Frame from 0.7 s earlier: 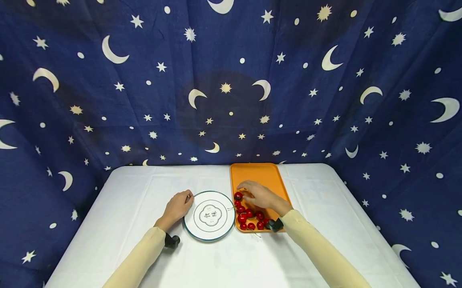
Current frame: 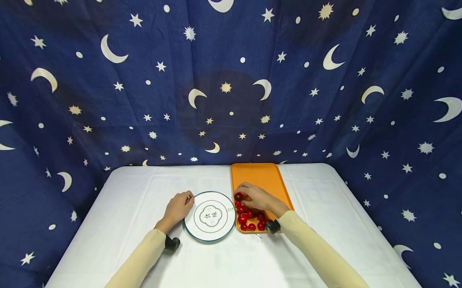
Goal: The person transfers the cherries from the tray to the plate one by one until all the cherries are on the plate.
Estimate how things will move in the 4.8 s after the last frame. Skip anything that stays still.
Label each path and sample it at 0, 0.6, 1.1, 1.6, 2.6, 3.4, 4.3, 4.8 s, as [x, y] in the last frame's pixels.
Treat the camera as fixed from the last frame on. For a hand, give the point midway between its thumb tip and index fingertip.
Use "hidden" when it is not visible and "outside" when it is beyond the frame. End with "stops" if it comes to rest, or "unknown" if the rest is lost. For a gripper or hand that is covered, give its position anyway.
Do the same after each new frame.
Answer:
dark red cherry: [239, 196] [240, 196] [241, 194] [240, 192] [225, 195] [222, 201] [210, 213] [210, 213]
right hand: [245, 200] [245, 200] [245, 197] [245, 194] [230, 198] [226, 203] [232, 202] [237, 206]

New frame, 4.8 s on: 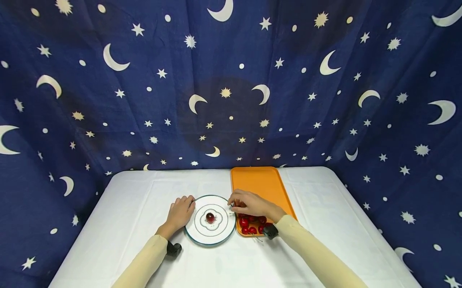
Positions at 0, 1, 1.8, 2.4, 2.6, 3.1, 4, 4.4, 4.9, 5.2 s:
small red cherry: hidden [238, 206] [238, 205] [237, 206] hidden hidden [236, 201] [231, 201] [227, 203] [225, 205]
right hand: [237, 209] [237, 210] [237, 208] [237, 212] [237, 211] [239, 201] [237, 195] [234, 197] [231, 198] [231, 200]

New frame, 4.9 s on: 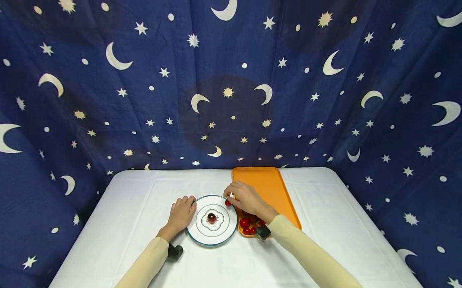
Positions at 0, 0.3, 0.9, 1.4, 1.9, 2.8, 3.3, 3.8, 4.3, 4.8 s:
small red cherry: [228, 203] [226, 206] [226, 207] [217, 209] stops
right hand: [233, 198] [233, 201] [236, 201] [238, 200] [243, 205] [242, 214] [243, 212] stops

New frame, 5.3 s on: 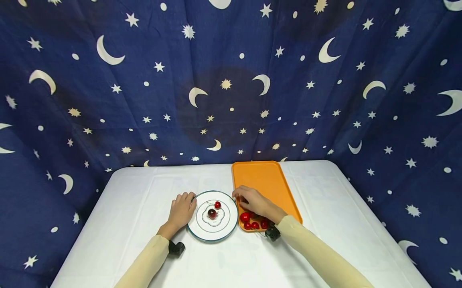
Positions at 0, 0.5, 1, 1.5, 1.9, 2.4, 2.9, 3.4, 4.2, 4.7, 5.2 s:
red cherry: hidden hidden hidden hidden hidden [231, 198] [226, 200] [221, 198] [222, 202] stops
right hand: [243, 200] [244, 198] [246, 198] [244, 194] [241, 194] [235, 196] [231, 198] [230, 195] [238, 198] [242, 206] [242, 209]

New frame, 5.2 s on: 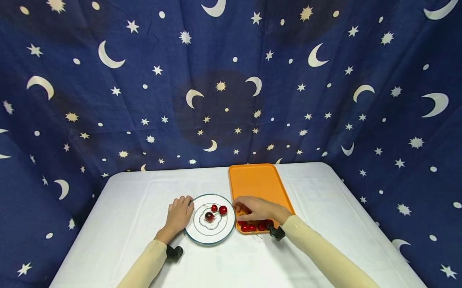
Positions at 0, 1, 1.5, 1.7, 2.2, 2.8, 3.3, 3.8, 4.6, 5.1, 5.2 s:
large bright red cherry: [242, 219] [241, 214] [240, 211] [240, 213] [242, 218] [242, 218] [242, 213] [243, 210] [236, 202] [232, 204] [232, 206]
right hand: [242, 214] [245, 218] [244, 215] [243, 212] [246, 212] [243, 215] [245, 217] [245, 214] [241, 205] [237, 208] [236, 208]

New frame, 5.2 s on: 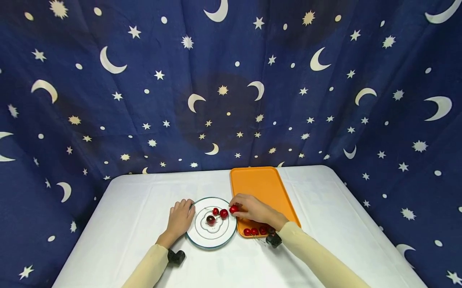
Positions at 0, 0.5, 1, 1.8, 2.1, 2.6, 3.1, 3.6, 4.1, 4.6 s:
right hand: [238, 212] [236, 214] [236, 215] [244, 211] [252, 213] [253, 219] [252, 217] [252, 217] [250, 213] [251, 212]

